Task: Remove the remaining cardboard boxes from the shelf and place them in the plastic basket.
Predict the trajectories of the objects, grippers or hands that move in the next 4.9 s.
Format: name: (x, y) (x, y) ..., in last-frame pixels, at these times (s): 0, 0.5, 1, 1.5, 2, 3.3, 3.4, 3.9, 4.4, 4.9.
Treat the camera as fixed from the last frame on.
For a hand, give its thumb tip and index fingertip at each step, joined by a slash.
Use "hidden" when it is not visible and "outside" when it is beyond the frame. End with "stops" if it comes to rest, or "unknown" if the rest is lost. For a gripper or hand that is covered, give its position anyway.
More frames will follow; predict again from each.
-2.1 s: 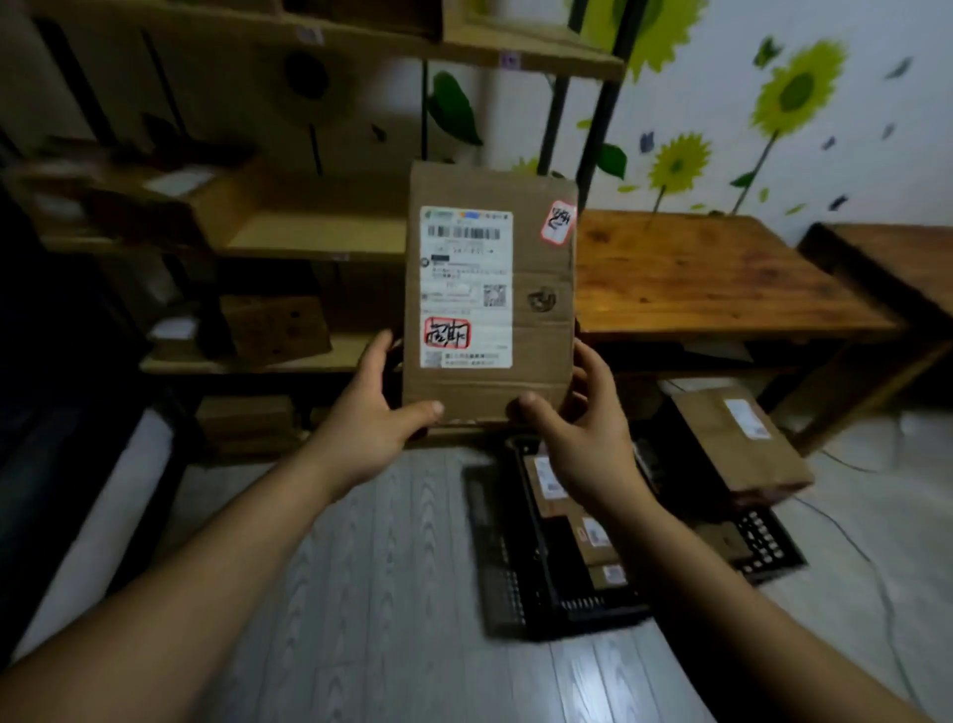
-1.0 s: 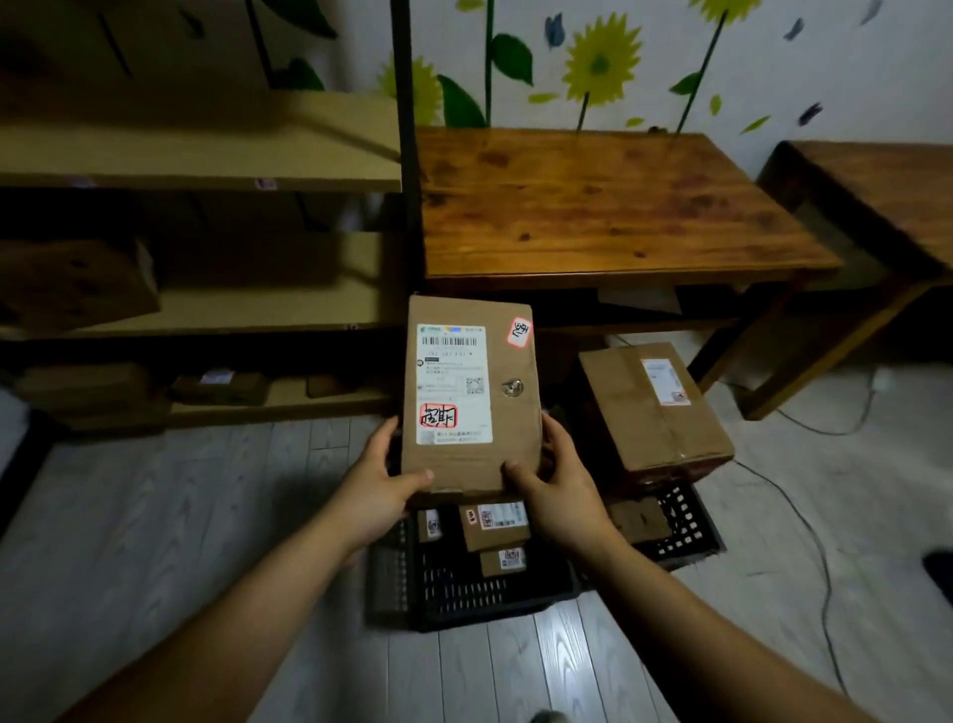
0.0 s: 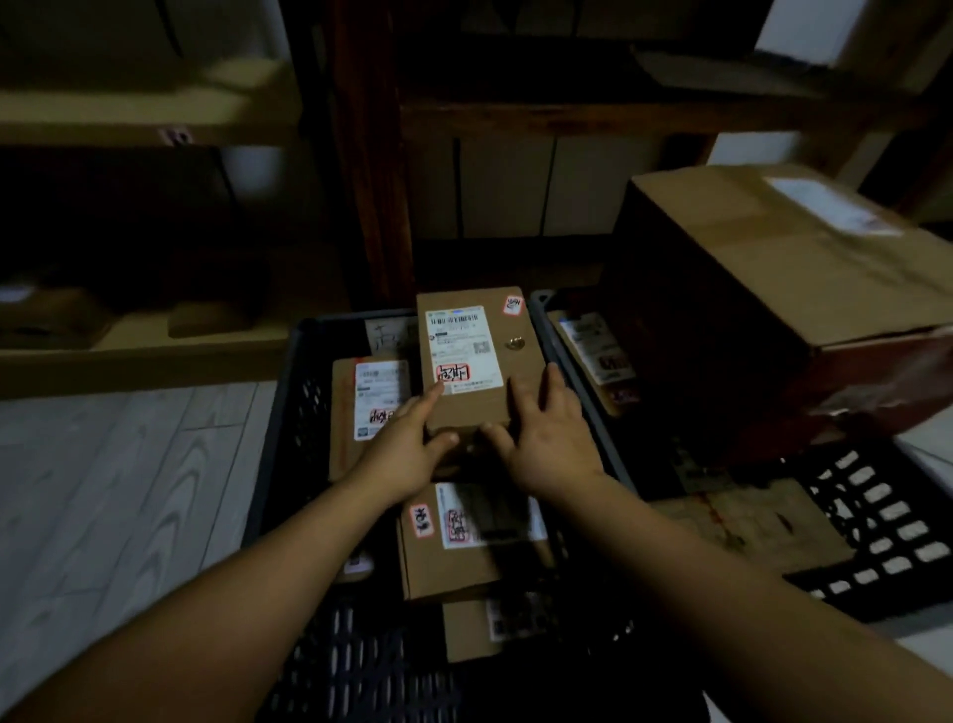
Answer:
cardboard box with white label and round stamp: (479, 362) (486, 357) (495, 347) stops
left hand: (455, 430)/(439, 374) (452, 416)/(432, 355) unknown
right hand: (483, 420)/(516, 368) (495, 410)/(525, 363) outside unknown

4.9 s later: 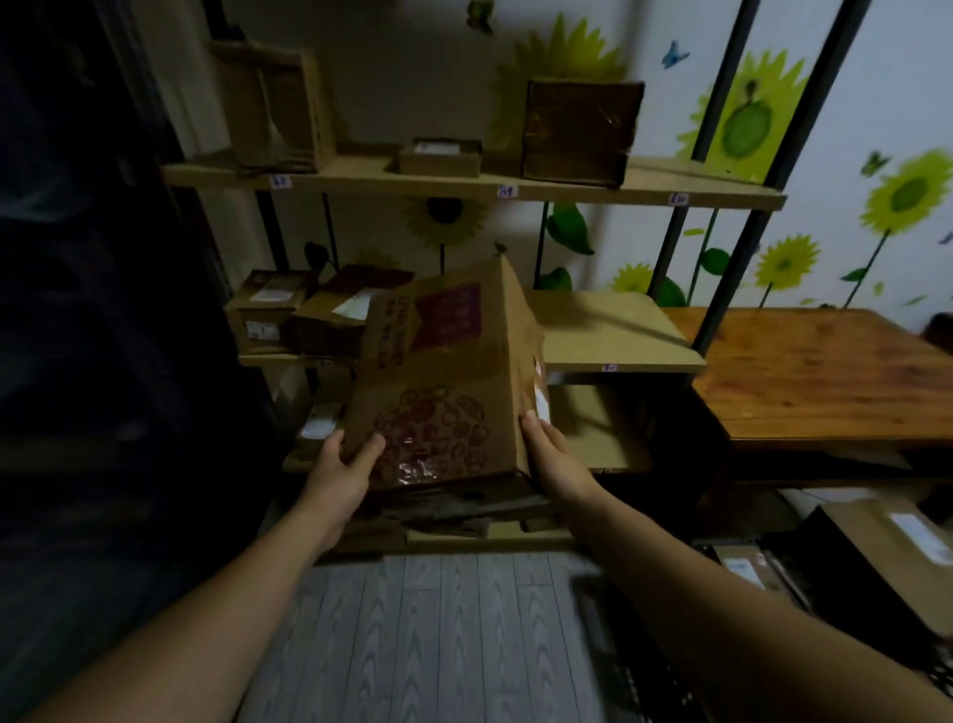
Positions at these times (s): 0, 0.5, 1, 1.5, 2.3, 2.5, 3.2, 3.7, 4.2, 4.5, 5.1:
large cardboard box with red fruit print: (447, 385) (444, 360) (460, 341) (452, 458) (428, 439) (429, 422) (444, 414) stops
left hand: (378, 428)/(358, 425) (341, 410)/(331, 387) (391, 429)/(364, 386) (427, 525)/(382, 469) (403, 459)/(390, 424) (408, 426)/(398, 401) (313, 431)/(303, 422) (306, 462)/(297, 446) (316, 443)/(314, 429) (309, 454)/(297, 440) (334, 497)/(326, 490)
right hand: (521, 412)/(520, 420) (504, 403)/(538, 399) (495, 458)/(562, 382) (479, 522)/(516, 461) (425, 447)/(455, 421) (431, 430)/(454, 397) (327, 447)/(344, 423) (323, 460)/(339, 442) (337, 449)/(346, 441) (340, 465)/(351, 455) (380, 499)/(396, 492)

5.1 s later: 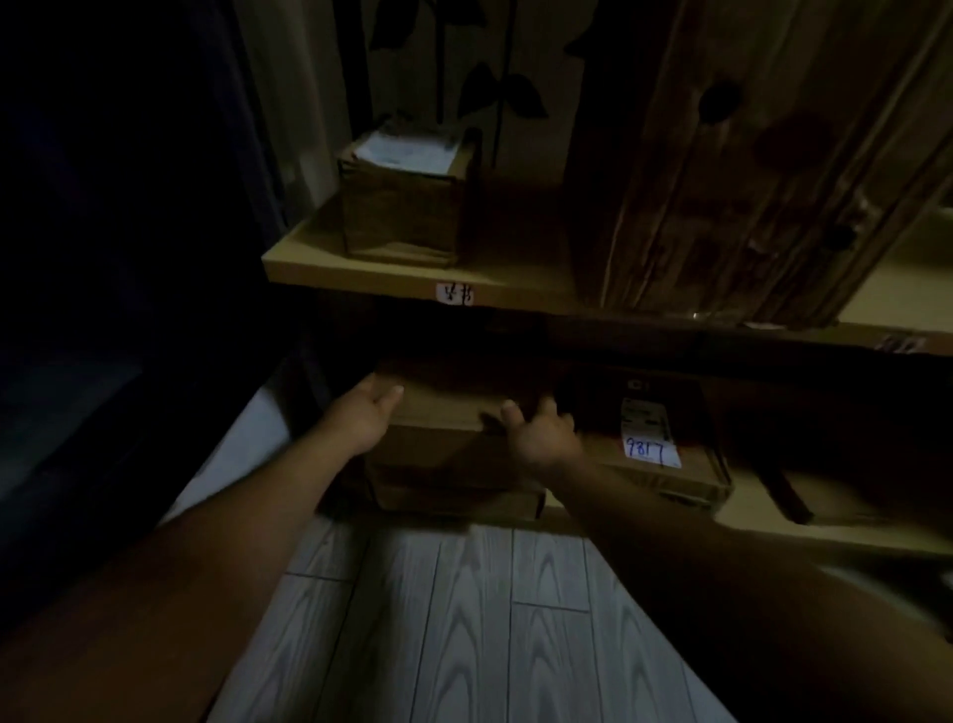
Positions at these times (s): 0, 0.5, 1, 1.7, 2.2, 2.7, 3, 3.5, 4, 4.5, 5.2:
wide plain cardboard box with tape stripe: (454, 417) (464, 446) (453, 467) (455, 467) (453, 418) (428, 428) stops
cardboard box marked 9817: (651, 440) (651, 440) (651, 440) (651, 440) (651, 440) (651, 440) (647, 448) (654, 446) (646, 439) (636, 453) (657, 479)
left hand: (398, 384)/(378, 370) (400, 485)/(363, 436) (378, 633)/(337, 551) (371, 584)/(337, 507) (400, 462)/(411, 421) (512, 481)/(498, 407) (621, 479)/(598, 410) (652, 468)/(617, 409) (626, 474)/(597, 417) (601, 506)/(559, 466) (603, 553)/(559, 499)
right hand: (511, 398)/(540, 392) (512, 491)/(549, 440) (491, 626)/(549, 564) (507, 587)/(551, 540) (520, 515)/(523, 443) (613, 545)/(606, 508) (688, 510)/(689, 477) (715, 491)/(710, 470) (702, 513)/(695, 469) (721, 518)/(733, 487) (754, 572)/(761, 531)

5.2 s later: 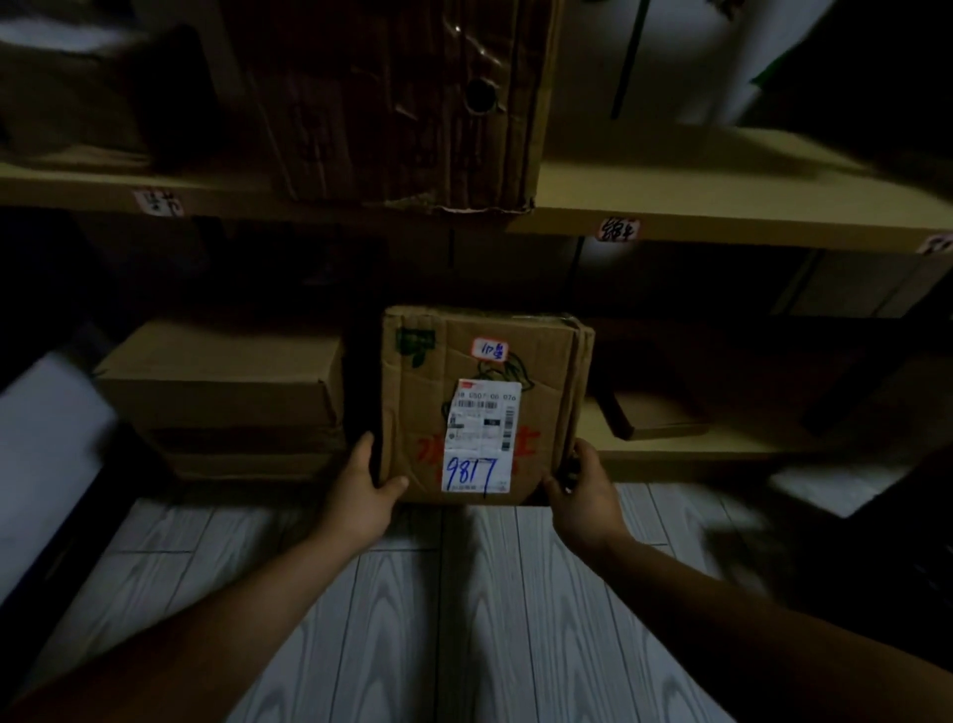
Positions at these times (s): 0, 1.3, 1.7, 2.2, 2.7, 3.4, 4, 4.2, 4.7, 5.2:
cardboard box marked 9817: (481, 405) (464, 387) stops
flat cardboard box with blue-lettered sticker: (648, 395) (648, 395) (648, 395) (644, 409) (659, 405) (636, 399) (687, 432) (830, 404) hidden hidden
left hand: (402, 476)/(366, 430) (560, 393)/(548, 346) (639, 450)/(606, 409) (644, 463)/(620, 419) (642, 406)/(637, 374) (617, 412)/(579, 379) (690, 472)/(640, 397) (874, 437)/(800, 325) unknown
right hand: (543, 475)/(557, 438) (640, 433)/(649, 412) (687, 440)/(679, 428) (677, 468)/(671, 425) (713, 411)/(724, 368) (699, 428)/(699, 384) (760, 466)/(749, 412) outside/(902, 394) unknown

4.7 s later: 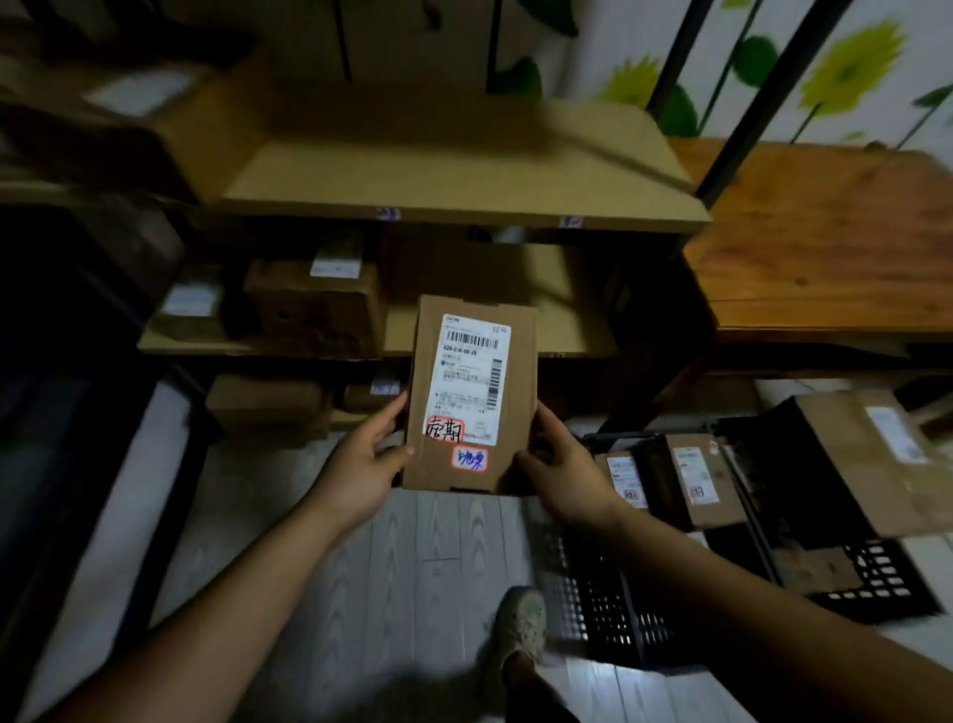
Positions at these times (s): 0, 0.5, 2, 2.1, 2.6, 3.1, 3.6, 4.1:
flat cardboard box with blue-lettered sticker: (472, 394) (683, 477) outside (935, 389) (711, 461) (638, 486) (632, 485) (632, 491)
left hand: (420, 439)/(402, 382) (546, 683)/(520, 473) (949, 461)/outside (909, 463)/(904, 388) (701, 506)/(690, 464) (637, 529)/(626, 490) (628, 527)/(617, 492) (626, 527)/(621, 491)
right hand: (515, 449)/(519, 389) (826, 697)/(904, 552) outside outside (741, 520)/(747, 467) (663, 529)/(659, 500) (643, 520)/(650, 487) (642, 528)/(642, 492)

